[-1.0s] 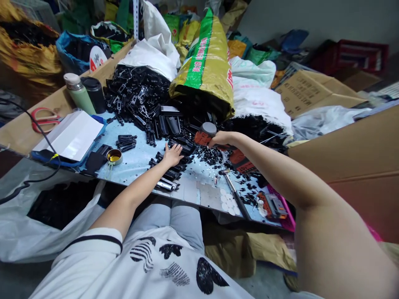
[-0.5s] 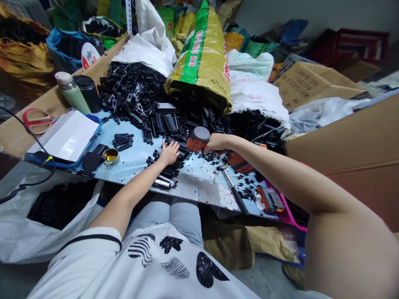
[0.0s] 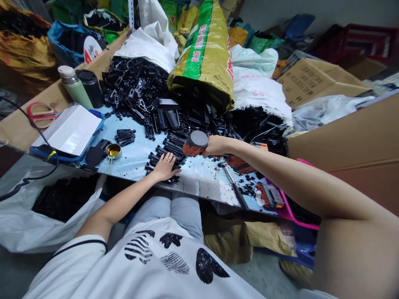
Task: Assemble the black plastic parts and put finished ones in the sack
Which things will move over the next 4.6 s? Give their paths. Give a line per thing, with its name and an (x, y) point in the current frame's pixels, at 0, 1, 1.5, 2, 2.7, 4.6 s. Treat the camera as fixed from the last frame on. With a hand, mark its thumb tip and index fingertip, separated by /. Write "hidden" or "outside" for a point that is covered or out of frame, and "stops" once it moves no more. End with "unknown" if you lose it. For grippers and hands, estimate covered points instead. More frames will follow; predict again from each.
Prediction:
orange and grey cordless drill: (213, 149) (208, 166) (221, 186) (247, 186) (276, 185) (276, 185)
bunch of assembled black plastic latches: (167, 156) (167, 157) (171, 155) (176, 156) (174, 158) hidden
left hand: (181, 169)/(175, 158) (171, 182)/(170, 165) (172, 180)/(171, 164) (173, 181)/(171, 165) (155, 172)/(151, 170) (107, 197)/(98, 201)
right hand: (205, 157)/(206, 155) (196, 174)/(198, 170) (210, 191)/(207, 184) unknown

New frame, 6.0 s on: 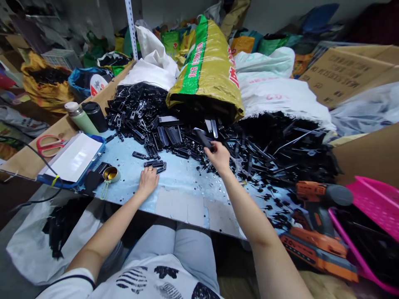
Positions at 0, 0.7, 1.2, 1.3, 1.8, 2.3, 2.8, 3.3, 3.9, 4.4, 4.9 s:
black plastic channel housing: (203, 139) (185, 191) (186, 196) (186, 197) (181, 199) (178, 199) (172, 200) (182, 201) (182, 201) (180, 200) (179, 202)
small black plastic lever: (153, 165) (173, 187) (178, 193) (179, 194) (170, 188) (171, 195) (171, 202) (171, 209) stops
flat black strip: hidden hidden hidden hidden hidden (242, 169) (205, 221) (209, 220) (205, 227) stops
left hand: (158, 175)/(157, 171) (173, 189)/(175, 183) (179, 195)/(181, 185) (178, 194)/(181, 184) (175, 198)/(180, 186) (181, 201)/(185, 195) (191, 218)/(188, 199) (202, 184)/(196, 179) (165, 189)/(163, 185) (167, 196)/(170, 193) (161, 198)/(168, 195)
right hand: (206, 150)/(210, 144) (184, 188)/(181, 179) (187, 201)/(185, 185) (185, 201)/(184, 185) (217, 170)/(215, 164) (246, 174)/(241, 172) (202, 215)/(203, 210) (205, 199)/(207, 199) (206, 189)/(204, 186) (197, 201)/(193, 199) (194, 208)/(190, 200)

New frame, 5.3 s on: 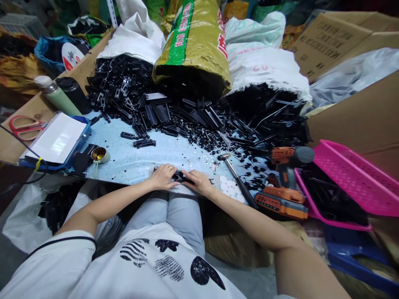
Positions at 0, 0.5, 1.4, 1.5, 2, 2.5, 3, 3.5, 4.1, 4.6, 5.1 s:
black plastic channel housing: (176, 176) (181, 178) (178, 147) (176, 140) (169, 140) stops
black plastic channel housing: hidden hidden (201, 110) (202, 111) (204, 113) (185, 138) (184, 169) (183, 168) (181, 175) (179, 172) (169, 171)
small black plastic lever: (168, 179) (177, 179) hidden hidden hidden hidden hidden hidden hidden hidden hidden
small black plastic lever: hidden hidden hidden hidden hidden (135, 115) (170, 163) (174, 166) (167, 167) hidden hidden
left hand: (178, 182)/(178, 170) (178, 176)/(170, 174) (186, 152)/(175, 146) (186, 144)/(176, 139) (127, 109)/(122, 108) (134, 113)/(132, 114) (169, 168)/(172, 162) (175, 170)/(178, 161) (169, 168)/(169, 158) (173, 172)/(182, 170) (179, 158)/(179, 152)
right hand: (184, 181)/(181, 169) (188, 185)/(197, 181) (199, 117)/(205, 110) (202, 117)/(207, 112) (204, 118)/(209, 114) (185, 142)/(186, 136) (183, 167)/(182, 158) (183, 171)/(181, 158) (186, 159)/(184, 150) (246, 123)/(248, 119) (212, 144)/(213, 143)

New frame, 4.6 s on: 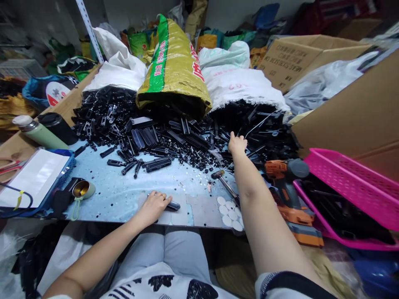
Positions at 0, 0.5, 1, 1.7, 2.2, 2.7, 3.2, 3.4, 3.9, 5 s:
black plastic channel housing: (167, 205) (152, 210) (152, 210) (152, 206) (152, 204) (153, 203) (165, 201) (165, 201) (164, 200) (172, 239)
small black plastic lever: hidden hidden hidden hidden hidden hidden (154, 212) (154, 212) (154, 212) (163, 264)
flat black strip: hidden (211, 185) (185, 215) (176, 211) (174, 206) (175, 205) (190, 208) (190, 208) (190, 208) (174, 234)
left hand: (163, 202)/(172, 198) (165, 189)/(166, 179) (167, 196)/(171, 189) (172, 222)/(168, 200) (170, 215)/(166, 196) (174, 217)/(170, 199) (181, 165)/(182, 165) (157, 178)/(158, 176) (149, 197)/(152, 193) (149, 263)/(166, 264)
right hand: (231, 140)/(233, 135) (199, 169)/(200, 167) (186, 209)/(177, 217) (181, 217)/(185, 212) (179, 212)/(184, 208) (183, 210)/(187, 205) (204, 173)/(206, 171) (204, 174)/(202, 171) (181, 198)/(180, 197) (193, 266)/(185, 267)

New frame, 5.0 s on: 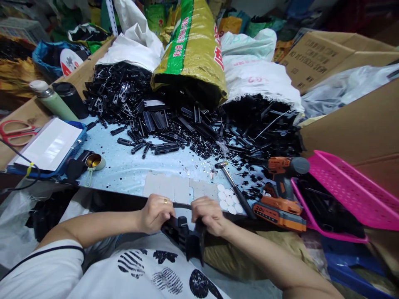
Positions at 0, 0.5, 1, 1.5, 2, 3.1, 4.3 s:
black plastic channel housing: (181, 209) (167, 162) (159, 153) stops
black plastic channel housing: hidden (206, 125) (199, 137) (177, 175) (177, 172) (168, 178) (160, 181)
small black plastic lever: hidden (124, 142) (123, 145) (161, 172) (169, 173) hidden hidden
left hand: (166, 220)/(175, 227) (174, 168)/(175, 159) (125, 138)/(120, 141) (168, 174)/(165, 166) (170, 177)/(173, 167) (166, 178)/(174, 174) (176, 187)/(177, 179)
right hand: (203, 226)/(192, 229) (206, 130)/(209, 127) (197, 137)/(199, 136) (177, 167)/(175, 159) (177, 179)/(174, 165) (241, 142)/(245, 138) (186, 197)/(188, 192)

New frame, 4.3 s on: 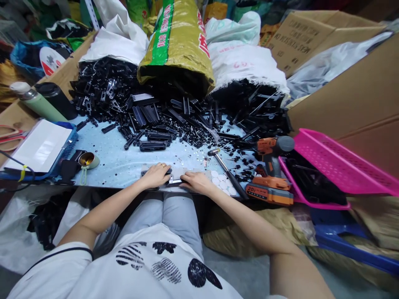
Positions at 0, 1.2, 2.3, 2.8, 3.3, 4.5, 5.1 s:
black plastic channel housing: (156, 173) (171, 174) (171, 175) (181, 182) (170, 205) (151, 153) (151, 153)
black plastic channel housing: hidden hidden hidden hidden hidden (178, 170) (171, 166)
small black plastic lever: hidden (163, 181) (163, 181) (178, 183) hidden hidden hidden
flat black strip: (176, 180) (190, 181) (190, 181) (186, 183) hidden hidden hidden
left hand: (171, 176)/(171, 169) (181, 142)/(182, 143) (163, 171)/(164, 163) (178, 179)/(170, 179) (155, 203)/(173, 194) (160, 166)/(158, 165) (162, 166)/(164, 157)
right hand: (181, 185)/(183, 180) (201, 149)/(202, 147) (184, 176)/(182, 176) (189, 187)/(198, 185) unknown

